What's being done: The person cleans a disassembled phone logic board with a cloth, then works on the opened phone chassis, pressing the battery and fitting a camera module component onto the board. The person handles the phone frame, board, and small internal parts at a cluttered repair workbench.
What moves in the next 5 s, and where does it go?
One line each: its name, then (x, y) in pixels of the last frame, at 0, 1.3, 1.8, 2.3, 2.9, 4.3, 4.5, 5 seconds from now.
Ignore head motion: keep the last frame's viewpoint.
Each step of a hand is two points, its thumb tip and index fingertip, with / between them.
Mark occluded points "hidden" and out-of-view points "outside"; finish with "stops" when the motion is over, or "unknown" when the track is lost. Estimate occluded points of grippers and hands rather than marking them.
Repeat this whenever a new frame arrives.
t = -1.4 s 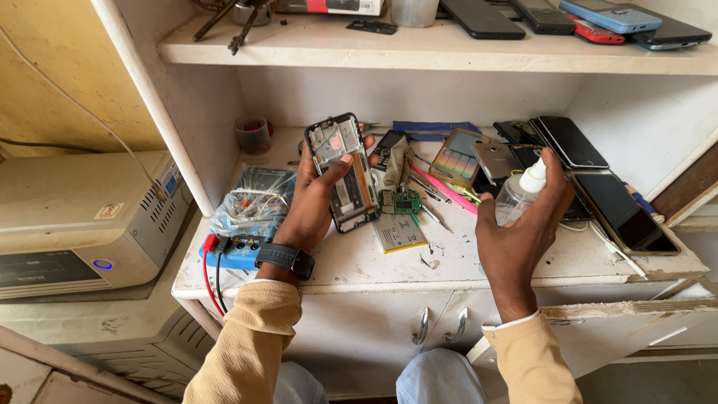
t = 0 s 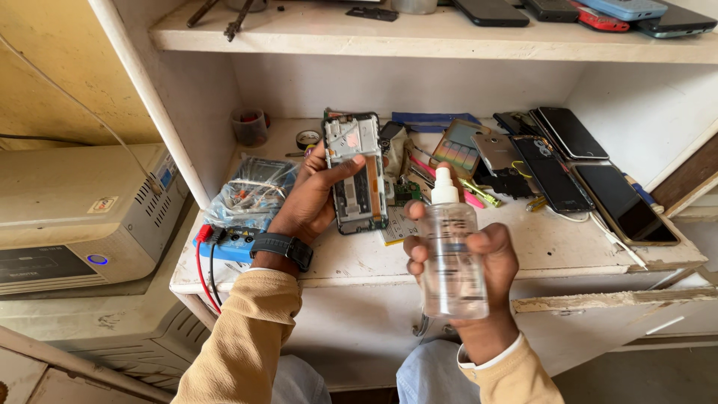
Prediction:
clear spray bottle: (452, 252) (420, 191) (411, 192) (406, 208) (411, 224) (496, 316) (575, 257) (554, 198)
left hand: (364, 160)/(362, 135) (351, 160)/(352, 133) (360, 160)/(361, 133) (362, 159)/(362, 130) (363, 160)/(362, 128) (342, 138)/(355, 132) stops
right hand: (474, 240)/(434, 169) (394, 195)/(426, 140) (386, 199)/(412, 144) (382, 217)/(404, 160) (382, 232)/(411, 173) (457, 310)/(551, 275) (542, 239)/(670, 229) (514, 190)/(603, 154)

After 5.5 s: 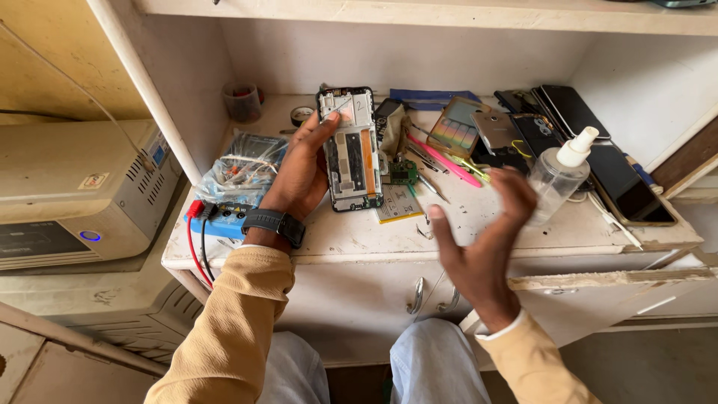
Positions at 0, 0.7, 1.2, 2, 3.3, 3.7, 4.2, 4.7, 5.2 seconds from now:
small grey-beige cloth: (393, 130) (393, 130) (393, 130) hidden (341, 186) (343, 190) (338, 187) (348, 148) (358, 165)
left hand: (334, 114)/(349, 111) (334, 108)/(352, 107) (323, 105)/(351, 107) (307, 105)/(334, 107) (320, 106)/(346, 104) (319, 104)/(347, 108) (315, 106)/(341, 106) (319, 108)/(345, 108) (330, 109)/(349, 115)
right hand: (435, 208)/(497, 172) (381, 202)/(410, 148) (349, 197)/(357, 158) (405, 120)/(408, 117) (346, 188)/(344, 184) (353, 196)/(346, 191) (354, 196)/(342, 190) (356, 173)/(348, 154) (364, 183)/(363, 175)

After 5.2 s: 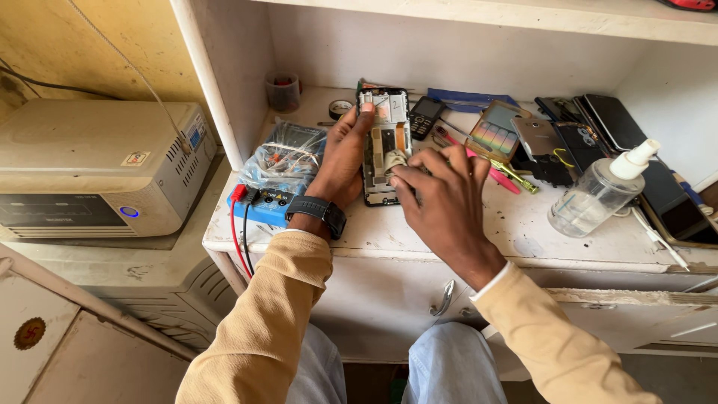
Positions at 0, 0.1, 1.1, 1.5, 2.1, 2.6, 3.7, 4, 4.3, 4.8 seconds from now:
opened phone chassis: (385, 146) (384, 145) (381, 149) (388, 155) (384, 153) (390, 159) stops
small grey-beige cloth: (394, 162) (393, 150) (400, 112) (393, 97) (384, 102) (397, 98) (413, 83) (397, 97) (405, 106) (395, 111)
left hand: (367, 104)/(385, 111) (367, 105)/(383, 111) (365, 106)/(381, 108) (356, 105)/(379, 110) (352, 104)/(383, 107) (363, 111)/(385, 117) stops
right hand: (397, 180)/(396, 172) (394, 168)/(395, 163) (398, 125)/(400, 118) (398, 117)/(389, 113) (400, 114)/(392, 107) (395, 116)/(397, 110) (417, 93)/(414, 90) (402, 108)/(398, 102) (414, 109)/(411, 106) (409, 121)/(402, 123)

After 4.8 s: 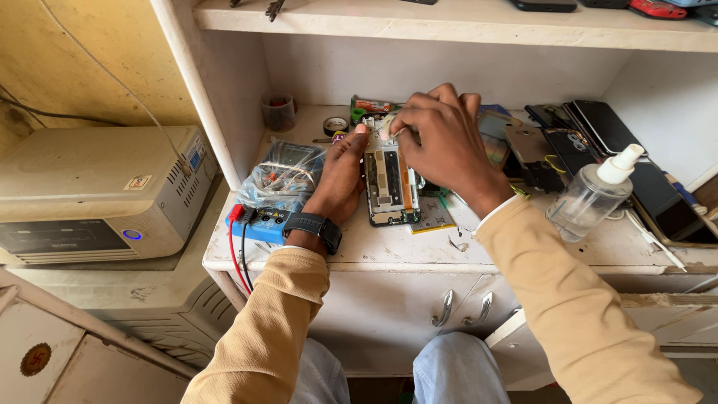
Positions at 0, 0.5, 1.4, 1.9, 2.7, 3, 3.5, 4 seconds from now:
opened phone chassis: (389, 172) (389, 170) (392, 182) (392, 173) (386, 168) (383, 168) (376, 168) (374, 173)
small grey-beige cloth: (388, 126) (399, 133) (368, 117) (396, 111) (421, 188) (428, 218) (413, 106) (414, 115)
left hand: (361, 127)/(383, 133) (360, 126)/(382, 133) (365, 131)/(383, 134) (364, 131)/(382, 141) (356, 129)/(377, 133) (354, 129)/(375, 132) (347, 127)/(367, 135) (345, 131)/(359, 138)
right hand: (403, 135)/(396, 136) (420, 139)/(401, 140) (382, 129)/(375, 126) (413, 116)/(402, 116) (426, 212)/(416, 203) (451, 223)/(448, 212) (445, 130)/(424, 83) (452, 188)/(444, 161)

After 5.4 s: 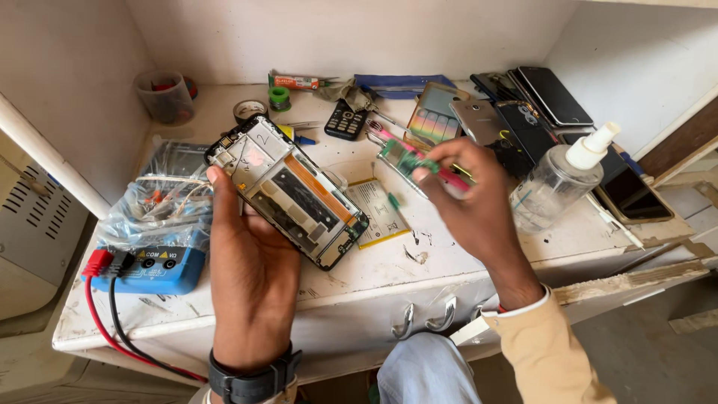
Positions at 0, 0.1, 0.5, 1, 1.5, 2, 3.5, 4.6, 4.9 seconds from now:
opened phone chassis: (287, 191) (298, 192) (336, 209) (375, 225) stops
green phone logic board: (406, 159) (429, 143) (409, 120) (363, 149) (403, 134) (407, 137) (416, 150) (327, 154) (336, 155)
left hand: (211, 175)/(255, 151) (221, 175)/(266, 152) (266, 181)/(302, 160) (321, 185)/(354, 173) (323, 187)/(356, 178) (323, 183)/(357, 176) (330, 186)/(363, 169) (321, 195)/(349, 169) (319, 195)/(348, 175)
right hand: (419, 174)/(433, 159) (437, 160)/(454, 143) (437, 141)/(447, 111) (399, 151)/(410, 128) (444, 157)/(468, 133) (438, 165)/(468, 157) (451, 165)/(477, 162) (345, 206)/(355, 161) (351, 208)/(374, 155)

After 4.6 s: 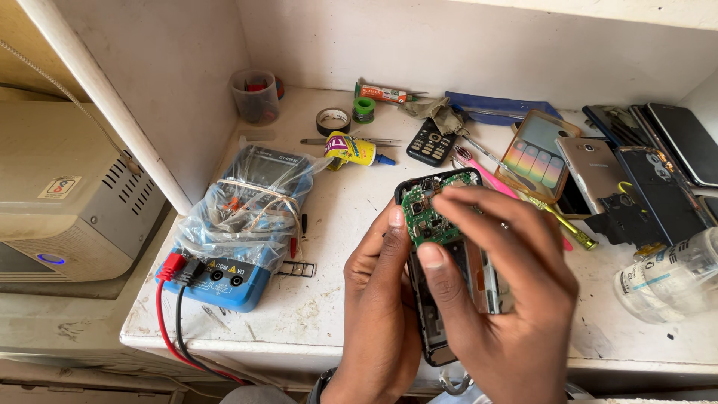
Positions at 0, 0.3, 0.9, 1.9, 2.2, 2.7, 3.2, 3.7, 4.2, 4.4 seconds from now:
opened phone chassis: (447, 269) (448, 269) (447, 267) (449, 271) (452, 271) (452, 272) (455, 273) (456, 281) stops
green phone logic board: (438, 210) (442, 210) (441, 212) (460, 210) (447, 211) (448, 209) (451, 210) (453, 223) stops
left hand: (394, 222)/(429, 199) (391, 221)/(425, 203) (393, 222)/(423, 198) (395, 219)/(430, 204) (398, 219)/(431, 198) (416, 232)/(432, 195) (424, 231)/(433, 195) (448, 251)/(429, 204) stops
right hand: (422, 244)/(444, 198) (427, 246)/(466, 193) (422, 256)/(460, 195) (431, 251)/(472, 184) (424, 254)/(452, 191) (429, 254)/(446, 190) (486, 223)/(516, 159) (488, 230)/(506, 176) (486, 242)/(495, 182) (487, 249)/(497, 183)

